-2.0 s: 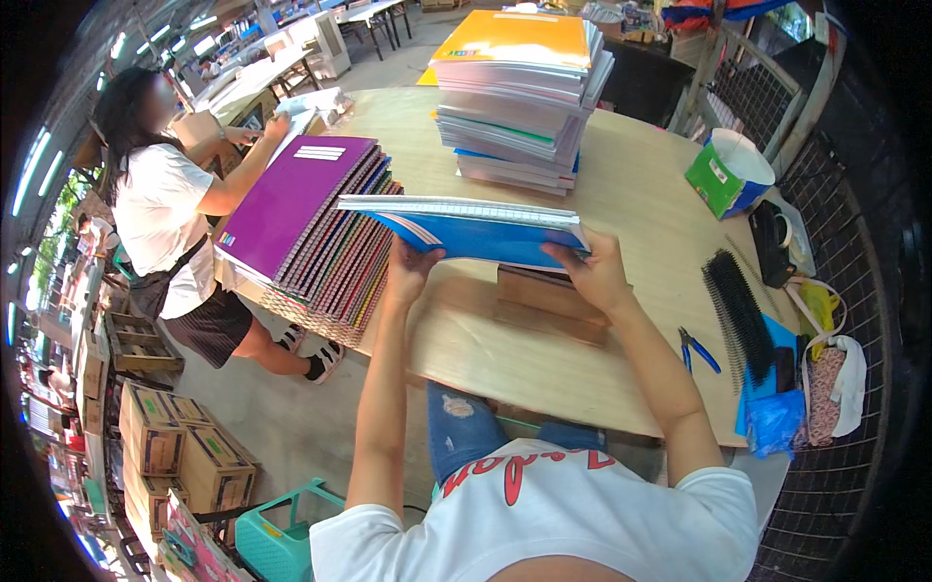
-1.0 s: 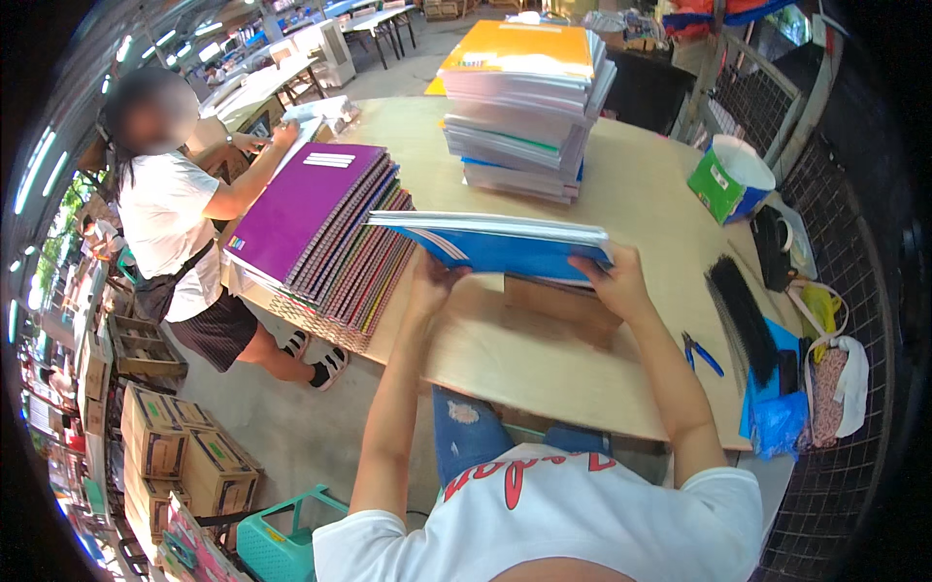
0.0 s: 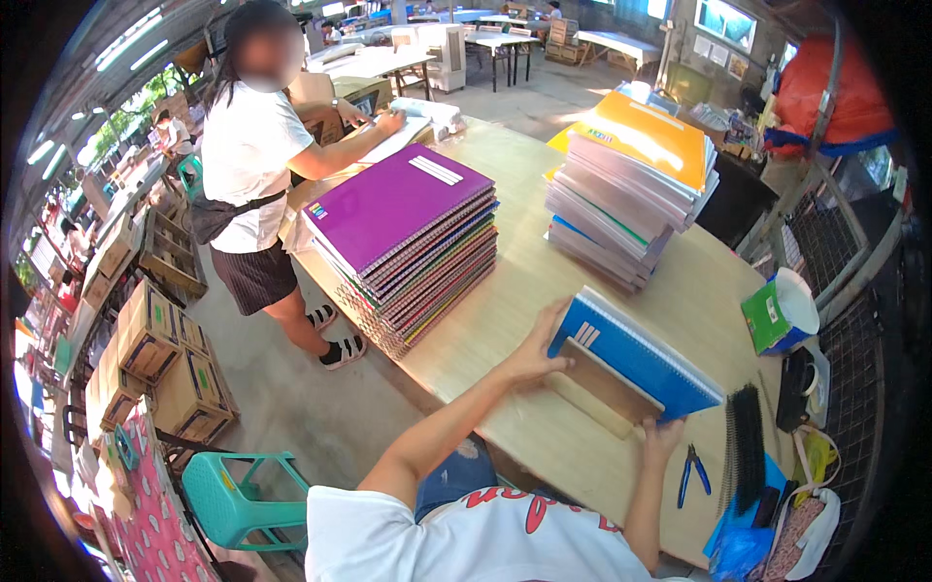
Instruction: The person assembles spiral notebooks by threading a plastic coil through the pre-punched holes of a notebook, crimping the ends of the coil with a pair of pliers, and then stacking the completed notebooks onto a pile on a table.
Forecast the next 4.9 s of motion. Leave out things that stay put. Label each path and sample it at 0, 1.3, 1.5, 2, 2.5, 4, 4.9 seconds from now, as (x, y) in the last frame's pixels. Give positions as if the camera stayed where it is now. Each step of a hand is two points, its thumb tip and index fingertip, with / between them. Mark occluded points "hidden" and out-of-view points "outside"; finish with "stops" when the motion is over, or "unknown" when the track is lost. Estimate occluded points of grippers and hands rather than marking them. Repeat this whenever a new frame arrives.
black spiral coil: hidden hidden hidden (740, 418) (734, 432) (726, 434) (726, 447)
left hand: (569, 359)/(568, 306) (687, 389)/(706, 373) (687, 392)/(700, 387) (687, 400)/(695, 396) (695, 401)/(700, 397) (693, 401)/(702, 393) (687, 438)/(692, 423)
right hand: (651, 416)/(674, 398) (658, 412)/(674, 398) (725, 439)/(731, 442) (736, 415)/(738, 401) (718, 418)/(721, 401) (699, 420)/(710, 404) (604, 369)/(597, 339)

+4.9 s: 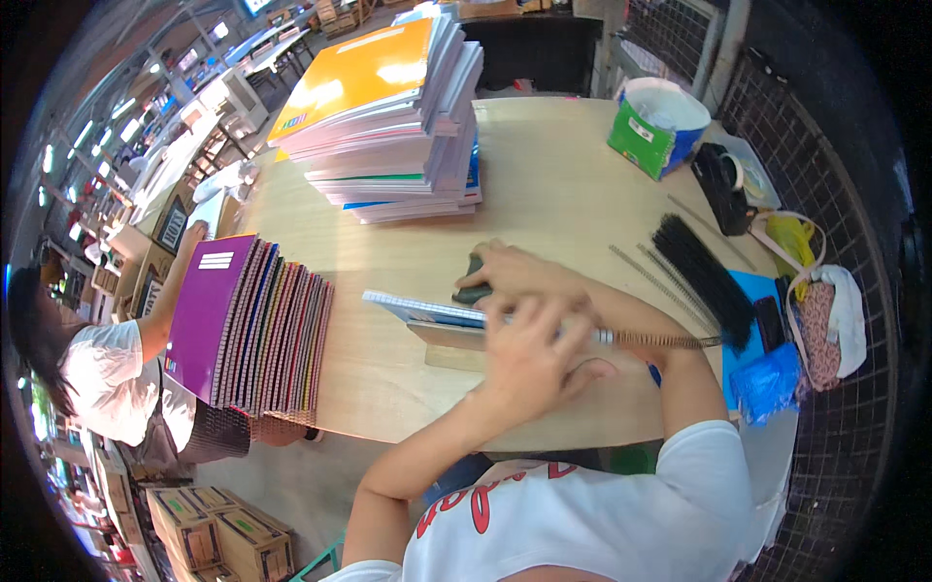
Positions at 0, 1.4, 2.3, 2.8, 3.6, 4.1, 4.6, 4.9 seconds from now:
blue notebook: (463, 320) (506, 327) (503, 319) (506, 317) (509, 316) (505, 315) (505, 309) (511, 318)
black spiral coil: (655, 339) (624, 301) (595, 311) (586, 299) (538, 308) (526, 303) (533, 290) (536, 308)
dark green rubber pad: (473, 282) (560, 274) (549, 286) (543, 273) (520, 286) (496, 281) (467, 269) (468, 265)
left hand: (599, 355)/(592, 338) (557, 330)/(512, 271) (486, 305)/(423, 283) (487, 299)/(414, 274) (475, 295)/(395, 262) (476, 298)/(379, 259) (469, 288)/(381, 251) (408, 286)/(392, 277)
right hand: (487, 312)/(461, 288) (560, 287)/(573, 264) (555, 262)/(537, 272) (536, 292)/(543, 270) (542, 245)/(510, 263) (515, 263)/(476, 251) (479, 274)/(474, 265) (469, 262)/(459, 259)

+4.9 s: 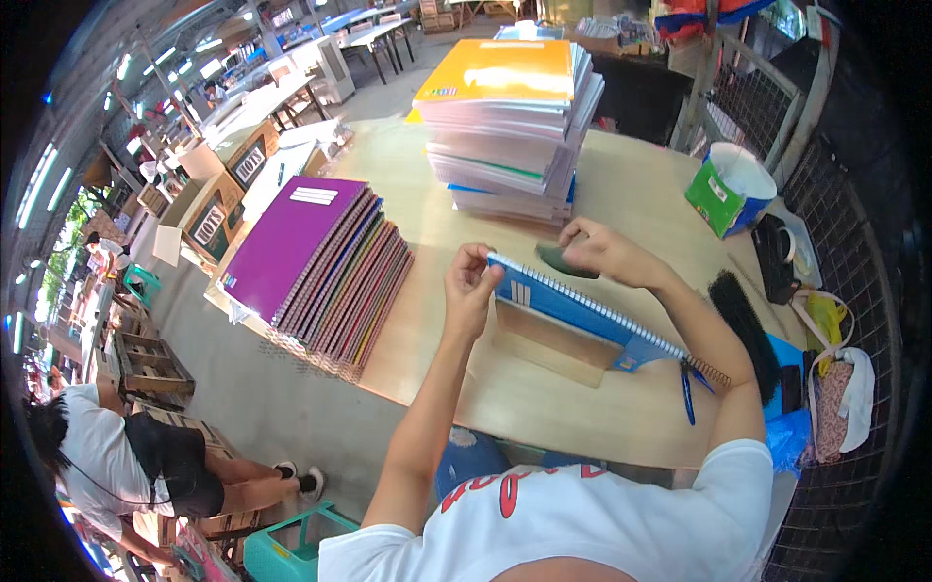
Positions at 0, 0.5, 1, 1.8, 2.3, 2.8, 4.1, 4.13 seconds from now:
blue notebook: (585, 317) (583, 312) (589, 318) (581, 321) (584, 319) (578, 319) (293, 236) (294, 236)
black spiral coil: (609, 313) (598, 298) (598, 297) (592, 294) (595, 293) (591, 292) (326, 248) (327, 248)
dark green rubber pad: (565, 259) (552, 248) (576, 265) (575, 278) stops
blue-handled pliers: (689, 387) (689, 387) (689, 387) (629, 257) (507, 205) (539, 260) (691, 345) (688, 348)
left hand: (502, 266)/(488, 255) (503, 274)/(487, 261) (512, 278)/(503, 268) (509, 275)/(504, 250) (518, 274)/(500, 235) (519, 278)/(490, 235) (250, 219)/(255, 211) (250, 219)/(254, 211)
right hand: (568, 256)/(552, 255) (547, 243)/(535, 243) (572, 298)/(562, 276) (633, 278)/(624, 215) (524, 244)/(502, 237) (553, 299)/(550, 271) (690, 357)/(699, 335) (685, 360)/(695, 337)

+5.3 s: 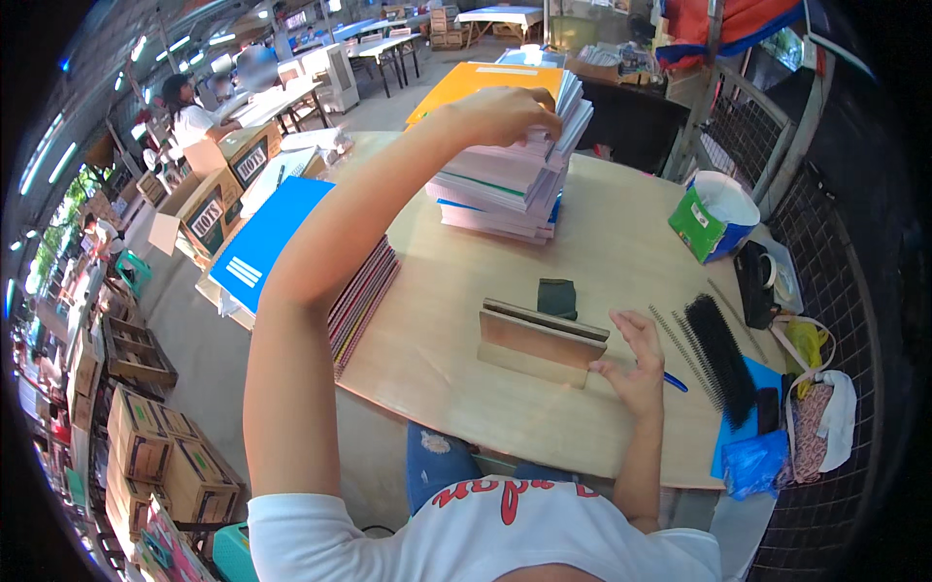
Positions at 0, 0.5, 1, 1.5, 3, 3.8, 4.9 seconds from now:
left hand: (520, 139)/(555, 140) (519, 132)/(549, 120) (518, 117)/(550, 113) (513, 129)/(527, 123) (494, 95)/(489, 88) (505, 113)/(506, 105) (524, 119)/(529, 116)
right hand: (594, 370)/(616, 314) (596, 387)/(621, 333) (591, 389)/(615, 336) (596, 389)/(619, 339) (611, 397)/(631, 355) (608, 387)/(626, 341) (557, 112)/(561, 105)

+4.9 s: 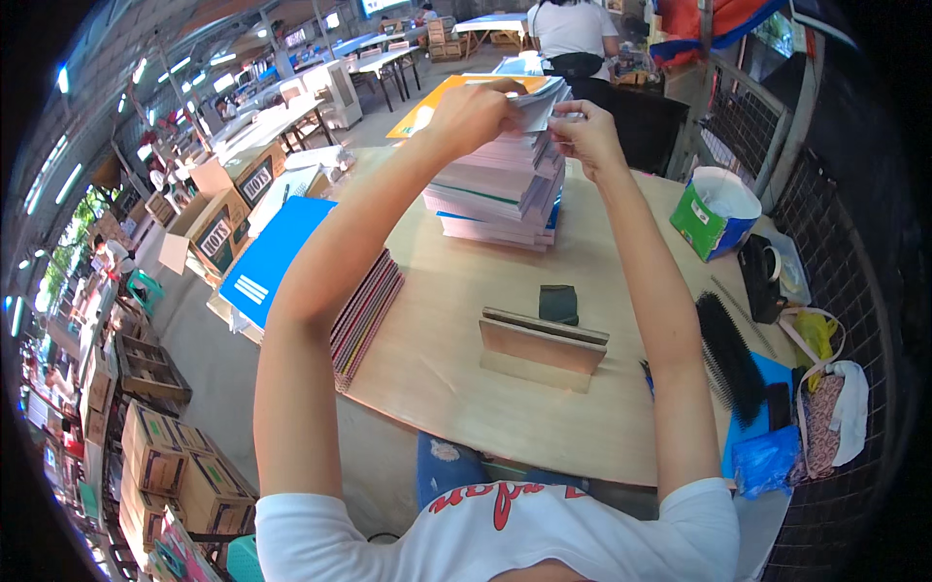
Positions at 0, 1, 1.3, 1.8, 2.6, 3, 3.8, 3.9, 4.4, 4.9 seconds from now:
orange notebook: (473, 96) (493, 89) (491, 90) (472, 100) (484, 76) (501, 254) (504, 270) (491, 274) (515, 294) (540, 331)
left hand: (513, 128)/(517, 125) (503, 110)/(508, 103) (502, 110)/(512, 98) (500, 94)/(513, 85) (458, 26)/outside (422, 269)/(409, 229) (447, 302)/(438, 272) (447, 299)/(437, 269) (468, 324)/(460, 288) (494, 357)/(469, 307)
right hand: (546, 119)/(550, 112) (519, 106)/(534, 88) (520, 109)/(533, 83) (527, 120)/(531, 93) (493, 70)/(494, 61) (611, 307)/(616, 274) (567, 309)/(570, 287) (549, 301)/(550, 285) (571, 315)/(573, 303) (573, 366)/(585, 342)

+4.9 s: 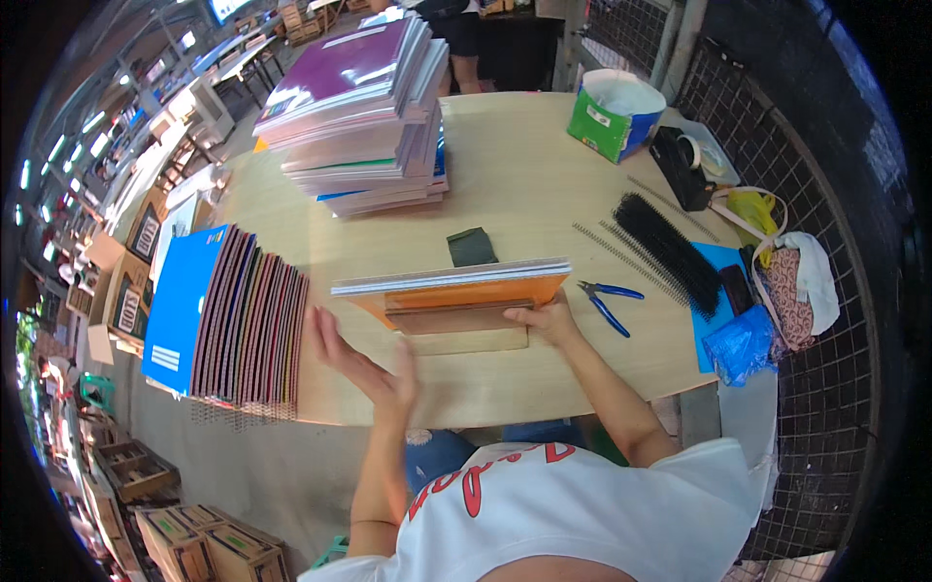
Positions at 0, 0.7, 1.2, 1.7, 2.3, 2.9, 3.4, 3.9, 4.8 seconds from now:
orange notebook: (454, 290) (431, 301) (431, 307) (431, 306) (430, 311) (428, 316) (429, 313) (427, 309) (420, 312)
black spiral coil: (626, 260) (603, 255) (611, 280) (613, 291) (605, 301) (598, 311) (606, 316) (607, 316) (595, 310)
dark green rubber pad: (470, 247) (470, 247) (470, 247) (470, 247) (470, 247) (470, 247) (464, 256) (592, 281) (561, 290)
left hand: (416, 336)/(367, 295) (525, 284)/(533, 275) (532, 297)/(536, 286) (529, 299)/(537, 289) (533, 308)/(537, 299) (523, 315)/(527, 305) (561, 331)/(549, 318) (535, 320)/(514, 308) (533, 319)/(507, 268)
right hand: (504, 312)/(508, 282) (592, 253)/(581, 234) (580, 281)/(569, 268) (577, 292)/(572, 283) (575, 309)/(563, 288) (559, 310)/(567, 296) (479, 273)/(447, 246) (597, 297)/(551, 294) (581, 268)/(554, 264)

